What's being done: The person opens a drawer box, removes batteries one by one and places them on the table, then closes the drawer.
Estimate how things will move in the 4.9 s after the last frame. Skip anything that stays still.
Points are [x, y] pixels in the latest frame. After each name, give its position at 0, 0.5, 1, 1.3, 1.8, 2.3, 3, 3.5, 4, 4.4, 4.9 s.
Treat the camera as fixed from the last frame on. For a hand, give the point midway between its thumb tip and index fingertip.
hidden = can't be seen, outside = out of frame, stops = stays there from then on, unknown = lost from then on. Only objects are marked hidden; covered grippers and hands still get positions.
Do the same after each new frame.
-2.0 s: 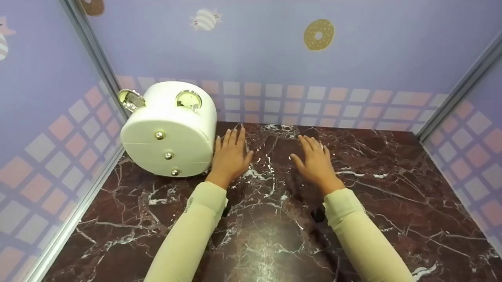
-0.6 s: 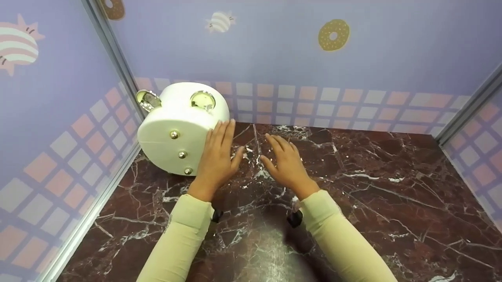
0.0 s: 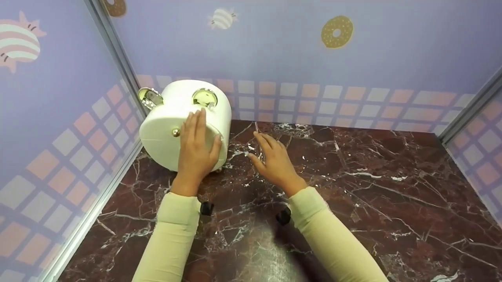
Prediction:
round white drawer box with gold ears: [185, 126] [185, 126] [185, 126] [185, 126] [185, 126] [186, 125] [186, 124] [191, 124] [207, 123] [221, 125] [239, 125]
white semicircular drawer with gold knob: [177, 131] [177, 131] [177, 131] [177, 131] [177, 131] [178, 130] [179, 130] [184, 130] [202, 128] [217, 129] [237, 130]
left hand: [208, 119] [186, 117] [164, 119] [152, 121] [144, 128] [149, 131] [154, 133] [158, 132] [174, 131] [187, 131] [204, 133]
right hand: [250, 140] [238, 139] [229, 136] [226, 136] [223, 134] [216, 134] [219, 132] [225, 133] [243, 132] [256, 133] [275, 134]

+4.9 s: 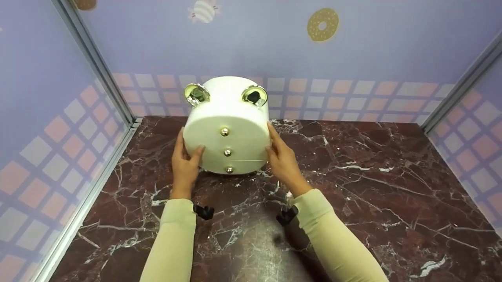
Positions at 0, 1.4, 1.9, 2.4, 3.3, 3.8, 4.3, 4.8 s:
round white drawer box with gold ears: [227, 125] [283, 125] [291, 124] stops
white semicircular drawer with gold knob: [225, 130] [285, 130] [292, 129] stops
left hand: [190, 134] [246, 135] [252, 134] stops
right hand: [265, 132] [322, 131] [329, 131] [329, 131] [330, 133] [329, 133] [327, 132] [305, 134]

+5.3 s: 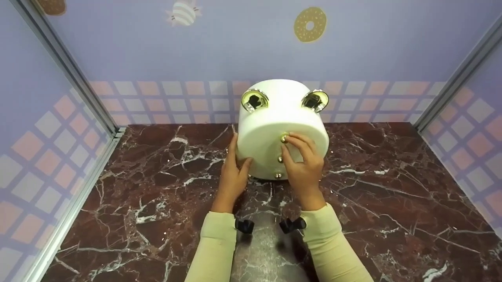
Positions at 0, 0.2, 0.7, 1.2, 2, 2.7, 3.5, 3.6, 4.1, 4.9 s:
white semicircular drawer with gold knob: [284, 136] [284, 136] [283, 136] [282, 139] [284, 145] [286, 153] [286, 157] stops
right hand: [281, 138] [278, 137] [277, 135] [277, 137] [279, 150] [281, 163] [282, 171] stops

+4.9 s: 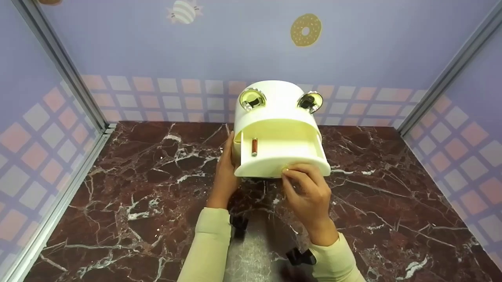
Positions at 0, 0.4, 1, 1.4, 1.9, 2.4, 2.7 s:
right hand: [280, 170] [286, 168] [315, 143] [309, 135] [295, 145] [291, 151] [290, 157]

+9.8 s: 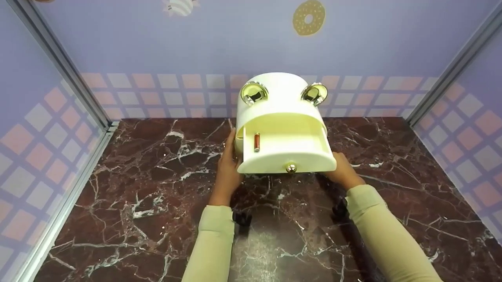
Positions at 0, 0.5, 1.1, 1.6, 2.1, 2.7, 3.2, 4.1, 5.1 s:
right hand: [318, 163] [321, 164] [325, 162] [327, 151] [326, 140] [326, 130] [318, 126] [289, 133] [274, 150]

